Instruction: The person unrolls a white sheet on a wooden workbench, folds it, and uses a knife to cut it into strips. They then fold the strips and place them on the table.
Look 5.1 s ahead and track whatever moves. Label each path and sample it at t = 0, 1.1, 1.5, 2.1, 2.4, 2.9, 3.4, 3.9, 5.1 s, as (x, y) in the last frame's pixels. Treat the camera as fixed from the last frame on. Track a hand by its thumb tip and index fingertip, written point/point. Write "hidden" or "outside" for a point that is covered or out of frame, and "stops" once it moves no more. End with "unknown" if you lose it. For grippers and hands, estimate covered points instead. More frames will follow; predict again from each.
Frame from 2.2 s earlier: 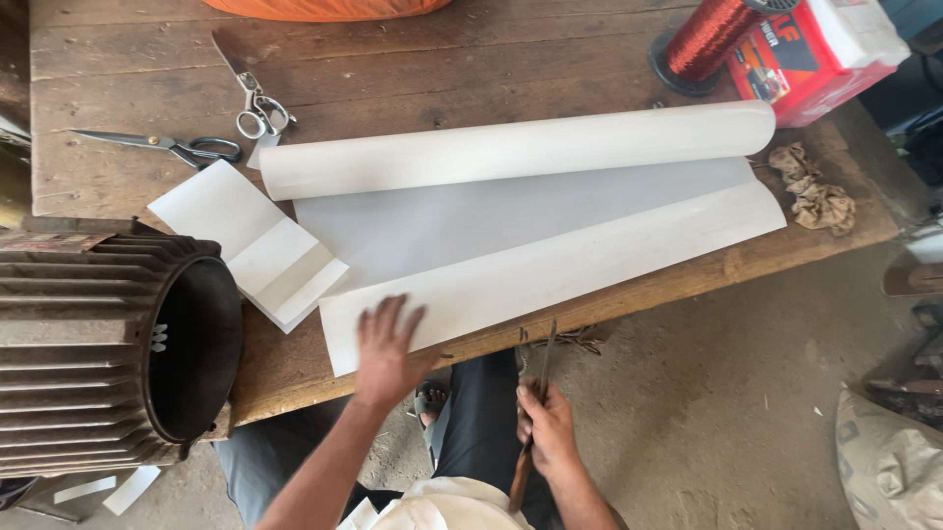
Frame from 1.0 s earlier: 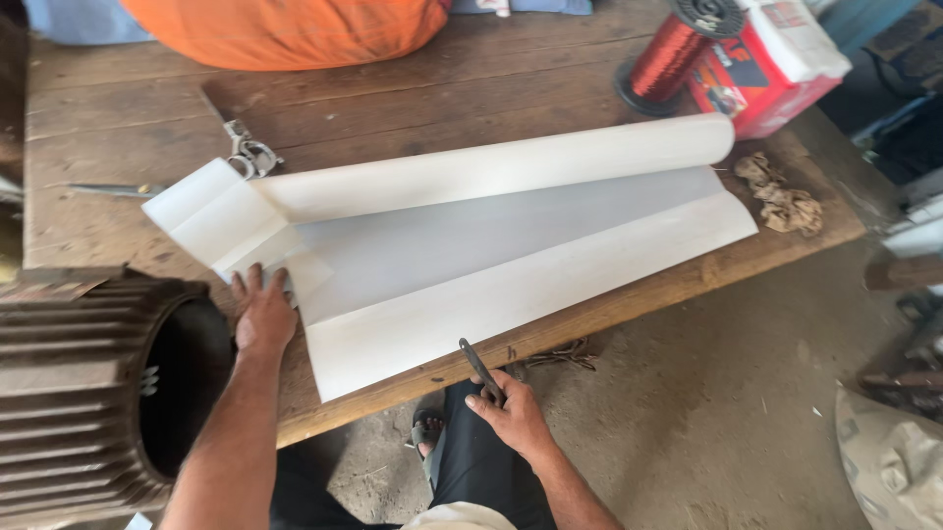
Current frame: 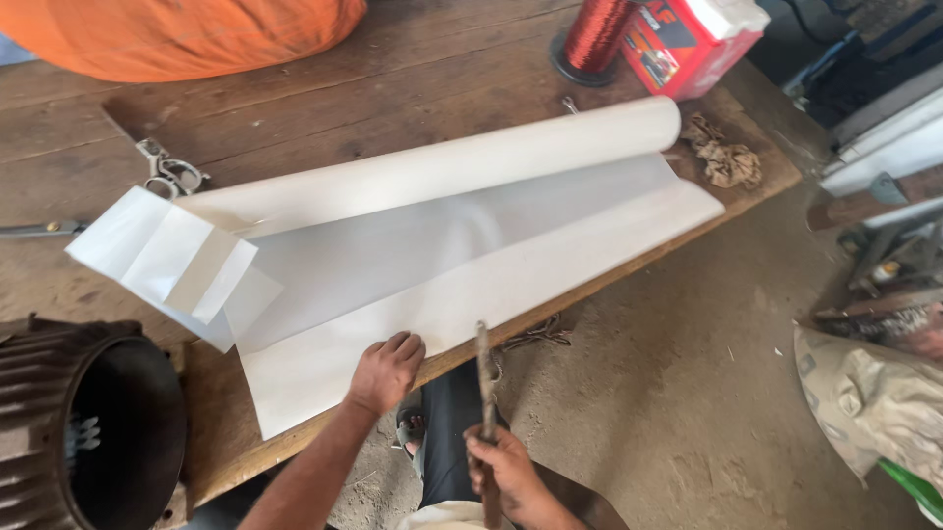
roll of white sheet: (439, 180) (405, 247) (411, 251) (345, 224) (386, 224) (472, 220) (490, 203) stops
wooden-handled knife: (486, 417) (677, 323) (674, 319) (605, 293) (600, 299) (623, 336) (632, 308) stops
left hand: (416, 361)/(415, 355) (238, 313)/(248, 285) (333, 315)/(336, 283) (382, 316)/(387, 283) (474, 325)/(471, 292) (565, 318)/(570, 280) (575, 280)/(584, 270) (576, 280)/(585, 268) (575, 289)/(578, 269)
right hand: (469, 438)/(468, 436) (659, 319)/(670, 323) (641, 319)/(651, 317) (575, 308)/(584, 307) (582, 308)/(586, 309) (642, 341)/(641, 351) (642, 309)/(657, 316) (638, 311)/(652, 319) (642, 306)/(660, 319)

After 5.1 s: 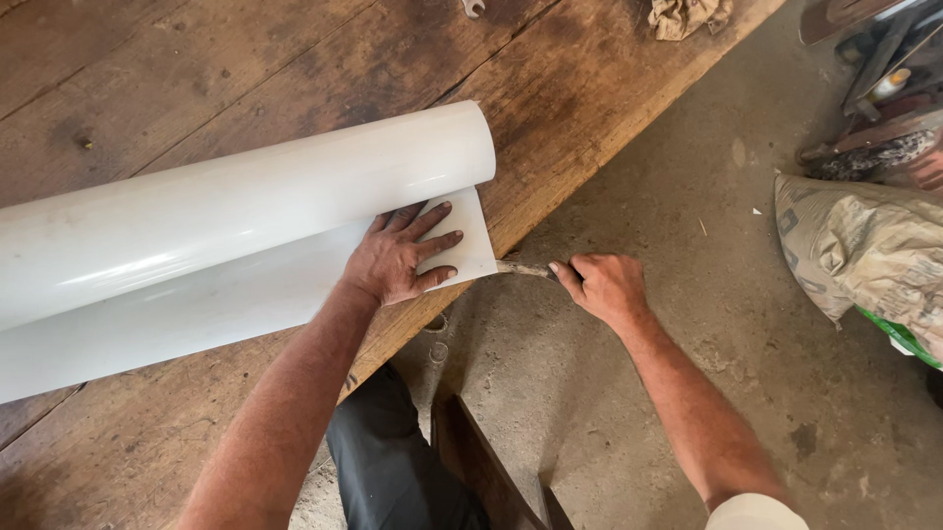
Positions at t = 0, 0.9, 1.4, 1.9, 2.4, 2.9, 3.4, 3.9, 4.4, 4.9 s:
roll of white sheet: (236, 213) (273, 217) (278, 221) (267, 227) (264, 206) (263, 215) (280, 194) (265, 197) (303, 210) (310, 213)
wooden-handled knife: (539, 271) (535, 265) (503, 277) (522, 279) (510, 276) (498, 277) (500, 273) (435, 304) (522, 262) (515, 273)
left hand: (452, 273)/(458, 238) (512, 252)/(511, 226) (457, 269)/(464, 243) (495, 261)/(496, 247) (407, 291)/(418, 266) (457, 263)/(463, 242) (399, 290)/(409, 265) (407, 294)/(414, 266) (433, 282)/(438, 260) (419, 289)/(426, 264)
right hand: (555, 267)/(581, 279) (543, 264)/(571, 272) (515, 275)/(536, 273) (534, 272)/(557, 271) (521, 278)/(552, 280) (507, 273)/(535, 267) (510, 269)/(543, 270) (441, 306)/(473, 304) (529, 261)/(559, 266) (526, 271)/(555, 270)

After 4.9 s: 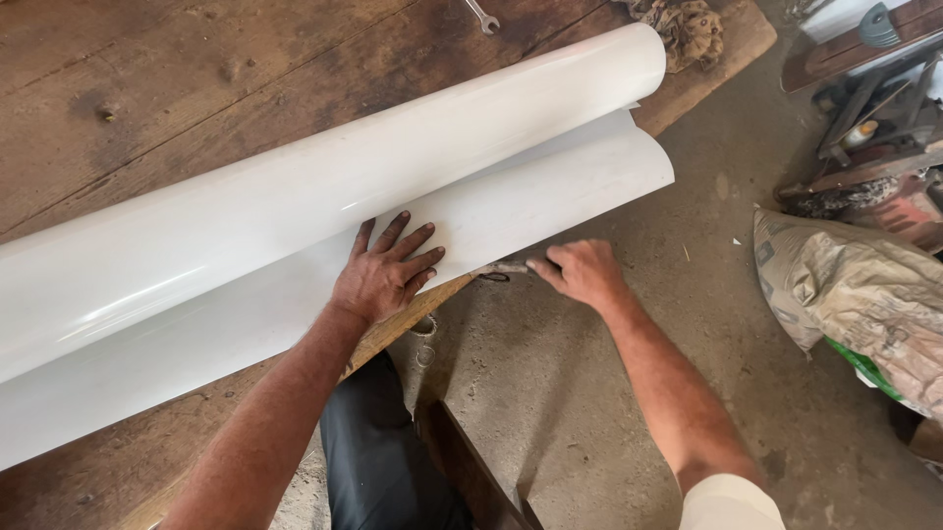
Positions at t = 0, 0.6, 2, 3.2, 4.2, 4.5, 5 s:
roll of white sheet: (332, 197) (329, 195) (294, 210) (285, 229) (277, 221) (274, 223) (286, 223)
wooden-handled knife: (520, 268) (500, 268) (404, 328) (410, 330) (363, 363) (323, 391) (270, 435)
left hand: (431, 274)/(438, 252) (431, 271)/(434, 249) (379, 312)/(387, 286) (310, 360)/(316, 331) (261, 389)/(265, 365) (238, 405)/(246, 377) (236, 418)/(238, 393)
right hand: (531, 265)/(558, 266) (507, 269)/(536, 274) (414, 329)/(446, 324) (419, 327)/(452, 330) (366, 363)/(405, 361) (325, 392)/(364, 389) (277, 443)/(319, 430)

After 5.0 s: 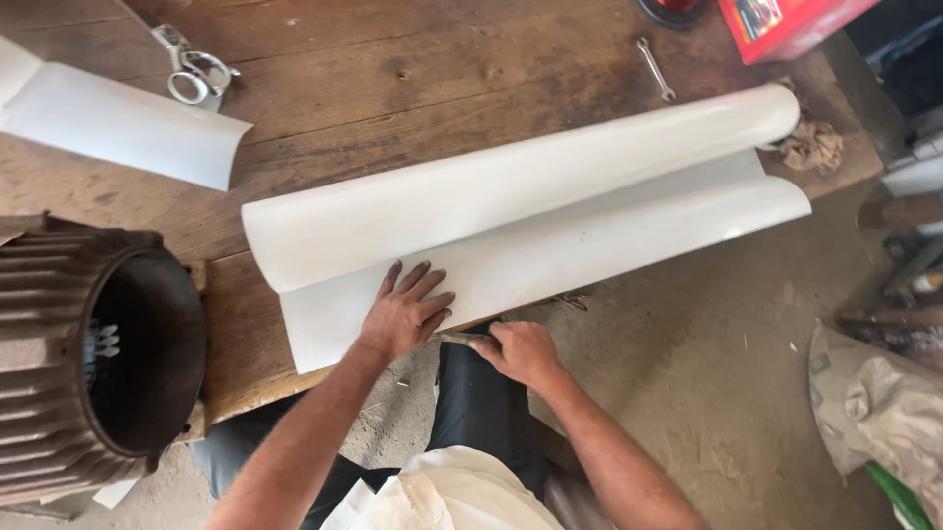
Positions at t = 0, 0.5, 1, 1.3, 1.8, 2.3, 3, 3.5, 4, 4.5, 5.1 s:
roll of white sheet: (523, 184) (516, 185) (512, 187) (514, 192) (518, 193) (521, 194) (497, 221) stops
wooden-handled knife: (466, 339) (465, 341) (456, 339) (418, 353) (367, 397) (510, 340) (432, 291) (278, 307) (305, 302) (225, 320) (240, 286)
long white strip: hidden hidden hidden hidden hidden hidden (543, 272) (530, 279) (462, 301) (462, 301) (450, 314)
left hand: (446, 317)/(449, 300) (403, 335)/(406, 313) (402, 333)/(405, 310) (402, 333)/(405, 310) (400, 342)/(402, 306) (398, 357)/(389, 272) (360, 359)/(357, 325) (342, 398)/(328, 366) (316, 383)/(299, 359) (265, 350)/(269, 360) (254, 325)/(221, 301)
right hand: (473, 344)/(500, 347) (478, 350)/(504, 353) (460, 347)/(488, 349) (419, 362)/(448, 359) (374, 403)/(399, 394) (528, 388)/(548, 390) (467, 336)/(484, 334) (337, 335)/(338, 303) (327, 353)/(326, 342) (320, 374)/(309, 347) (415, 365)/(402, 312)

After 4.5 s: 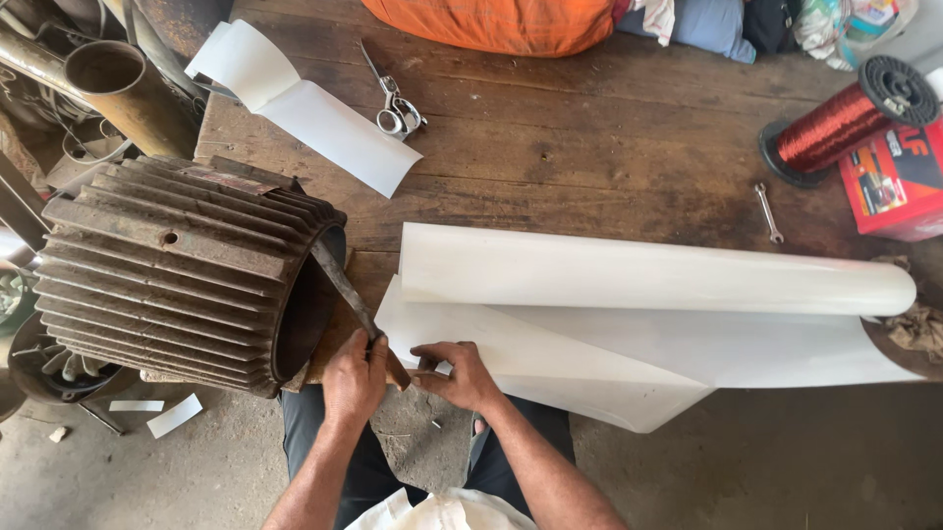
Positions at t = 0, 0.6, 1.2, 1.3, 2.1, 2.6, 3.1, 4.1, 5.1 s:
roll of white sheet: (648, 283) (648, 283) (648, 283) (648, 283) (648, 283) (648, 283) (648, 283) (648, 283) (649, 309)
wooden-handled knife: (358, 309) (376, 286) (363, 296) stops
long white strip: (553, 362) (534, 370) (518, 387) (573, 407) (430, 421) (395, 390) (451, 388) (483, 323) (414, 451)
left hand: (382, 344)/(378, 354) (379, 320)/(361, 293) (432, 382)/(422, 364) (451, 390)/(441, 367) (430, 417)/(439, 408) (413, 395)/(418, 397) (423, 441)/(417, 431) unknown
right hand: (415, 381)/(413, 354) (490, 405)/(496, 353) (592, 356)/(590, 346) (624, 347)/(627, 337) (529, 419)/(534, 378) (510, 462)/(514, 394) (550, 388)/(551, 379) (561, 366)/(563, 353) (499, 382)/(491, 323)

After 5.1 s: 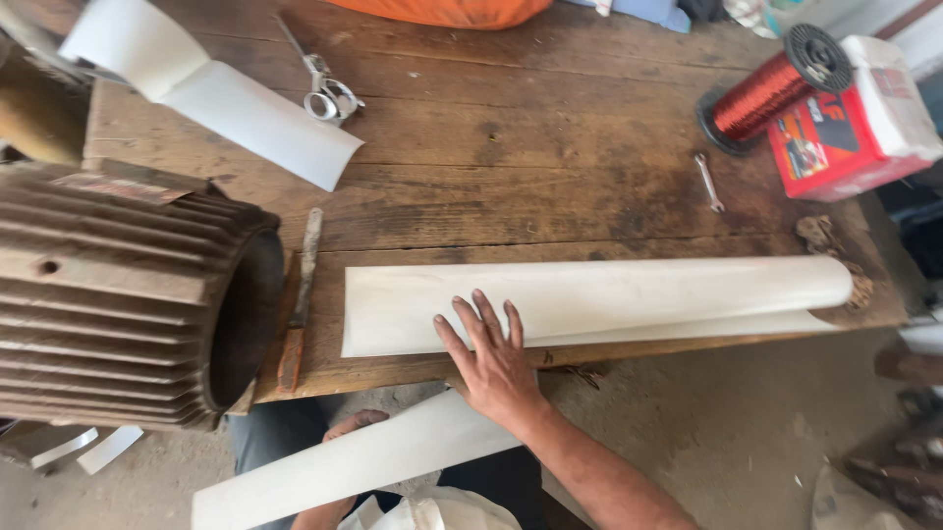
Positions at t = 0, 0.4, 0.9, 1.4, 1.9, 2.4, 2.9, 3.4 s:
roll of white sheet: (597, 302) (597, 289) (668, 330) (669, 359) (670, 398) (696, 383) (676, 382) (676, 382)
long white strip: (368, 456) (376, 454) (416, 445) (422, 437) (432, 438) (421, 447) (324, 398) (413, 229)
left hand: (376, 426)/(387, 419) (363, 432)/(375, 426) (395, 447)/(400, 451) (405, 441)/(406, 447) (410, 420)/(412, 425) (389, 394)/(391, 400) (249, 360)/(257, 364) (238, 201)/(241, 207)
right hand: (452, 378)/(440, 319) (464, 313)/(439, 243) (538, 275)/(554, 252) (654, 316)/(711, 289) (658, 363)/(739, 346) (589, 350)/(637, 327) (503, 419)/(506, 377) (571, 338)/(590, 323)

